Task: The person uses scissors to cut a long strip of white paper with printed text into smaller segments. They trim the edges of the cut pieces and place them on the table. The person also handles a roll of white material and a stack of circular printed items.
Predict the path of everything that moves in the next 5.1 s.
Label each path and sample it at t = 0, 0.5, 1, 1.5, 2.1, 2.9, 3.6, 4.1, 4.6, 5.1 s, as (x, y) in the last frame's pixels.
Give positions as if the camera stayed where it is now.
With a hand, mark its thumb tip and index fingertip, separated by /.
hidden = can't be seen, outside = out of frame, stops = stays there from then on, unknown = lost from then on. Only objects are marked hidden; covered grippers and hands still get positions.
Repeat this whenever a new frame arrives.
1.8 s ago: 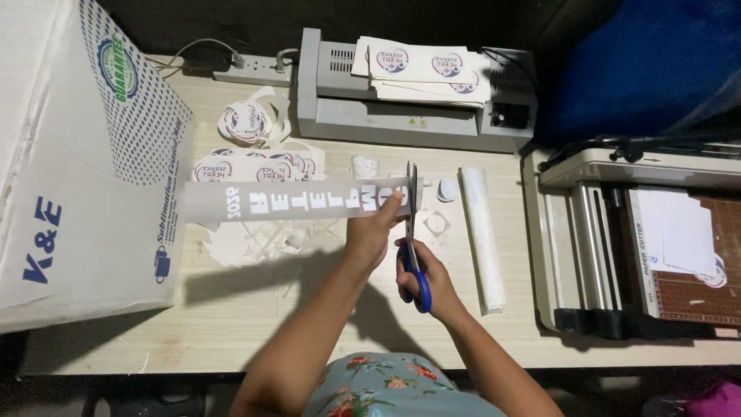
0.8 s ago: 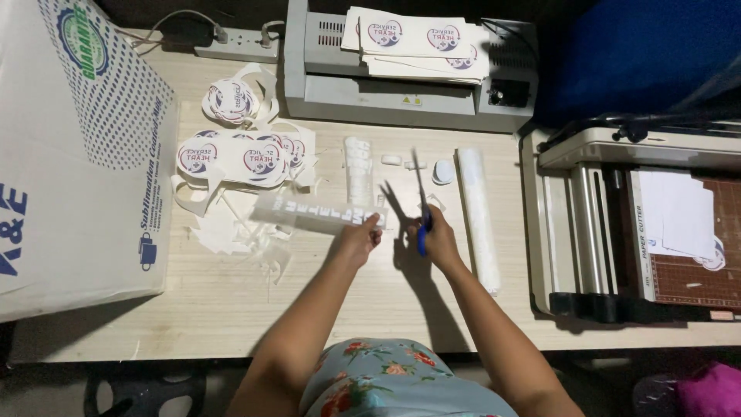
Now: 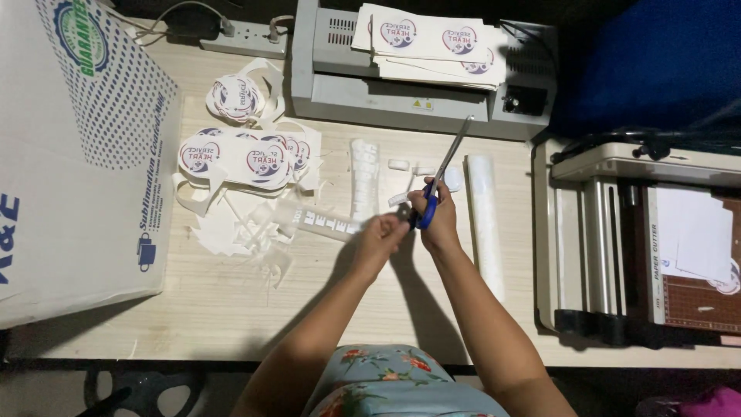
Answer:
blue-handled scissors: (437, 183) (411, 246) (398, 258) (397, 258) (434, 219) (399, 255) (395, 256) (396, 247) (402, 240) (400, 241)
small lettered strip piece: (399, 199) (382, 198) (375, 207) (371, 205) (391, 231) (382, 190) (388, 188) (390, 175) (395, 181) (392, 183)
left hand: (404, 227)/(397, 229) (384, 196)/(385, 201) (382, 201)/(382, 208) (377, 199)/(378, 203) (393, 229)/(398, 225) (380, 197)/(378, 200) (387, 197)/(386, 201) (388, 183)/(388, 188) (395, 188)/(394, 191) (389, 190)/(389, 194)
right hand: (413, 195)/(425, 179) (393, 283)/(396, 234) (396, 310)/(382, 256) (380, 302)/(381, 263) (397, 247)/(413, 212) (387, 295)/(387, 244) (387, 305)/(379, 254) (386, 288)/(382, 250) (388, 280)/(385, 245) (385, 270)/(390, 247)

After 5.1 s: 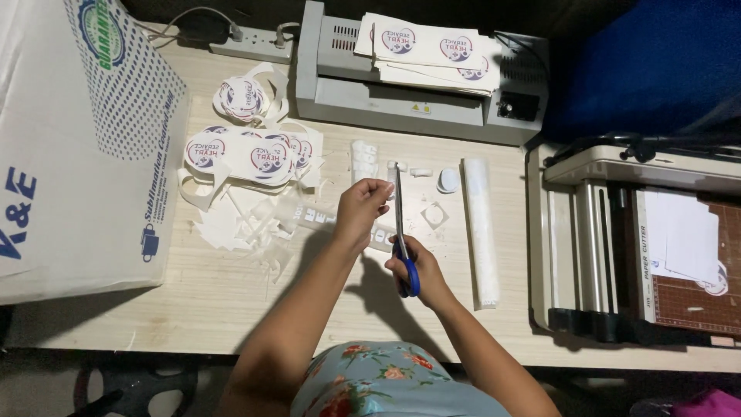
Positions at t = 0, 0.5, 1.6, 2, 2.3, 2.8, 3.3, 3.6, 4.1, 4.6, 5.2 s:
blue-handled scissors: (401, 235) (458, 218) (472, 210) (473, 209) (473, 209) (473, 210) (471, 208) (472, 207) (472, 207) (463, 216) (465, 221)
small lettered strip piece: (393, 178) (399, 187) (426, 184) (422, 186) (431, 177) stops
left hand: (390, 186)/(389, 189) (400, 195)/(395, 194) (432, 188)/(431, 189) (425, 194)/(427, 196) (434, 191)/(433, 177) (422, 176)/(427, 165) (405, 174)/(415, 167) (404, 179)/(408, 177) (375, 170)/(379, 168) (321, 227)/(319, 216) (436, 241)/(440, 233)
right hand: (386, 262)/(390, 242) (437, 230)/(451, 220) (449, 217)/(472, 210) (449, 216)/(471, 208) (449, 218)/(470, 209) (448, 218)/(470, 210) (446, 218)/(468, 211) (447, 219)/(469, 211) (448, 218)/(472, 209) (447, 228)/(461, 214) (450, 233)/(465, 220)

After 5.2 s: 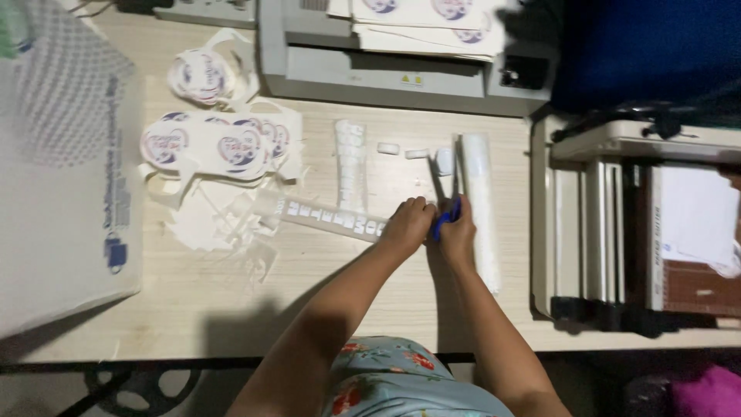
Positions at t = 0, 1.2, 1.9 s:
blue-handled scissors: (455, 199) (388, 223) (428, 160)
left hand: (424, 222)/(428, 212) (325, 187)/(336, 187) (316, 224)/(336, 223)
right hand: (439, 213)/(455, 197) (374, 252)/(381, 220) (401, 192)/(412, 162)

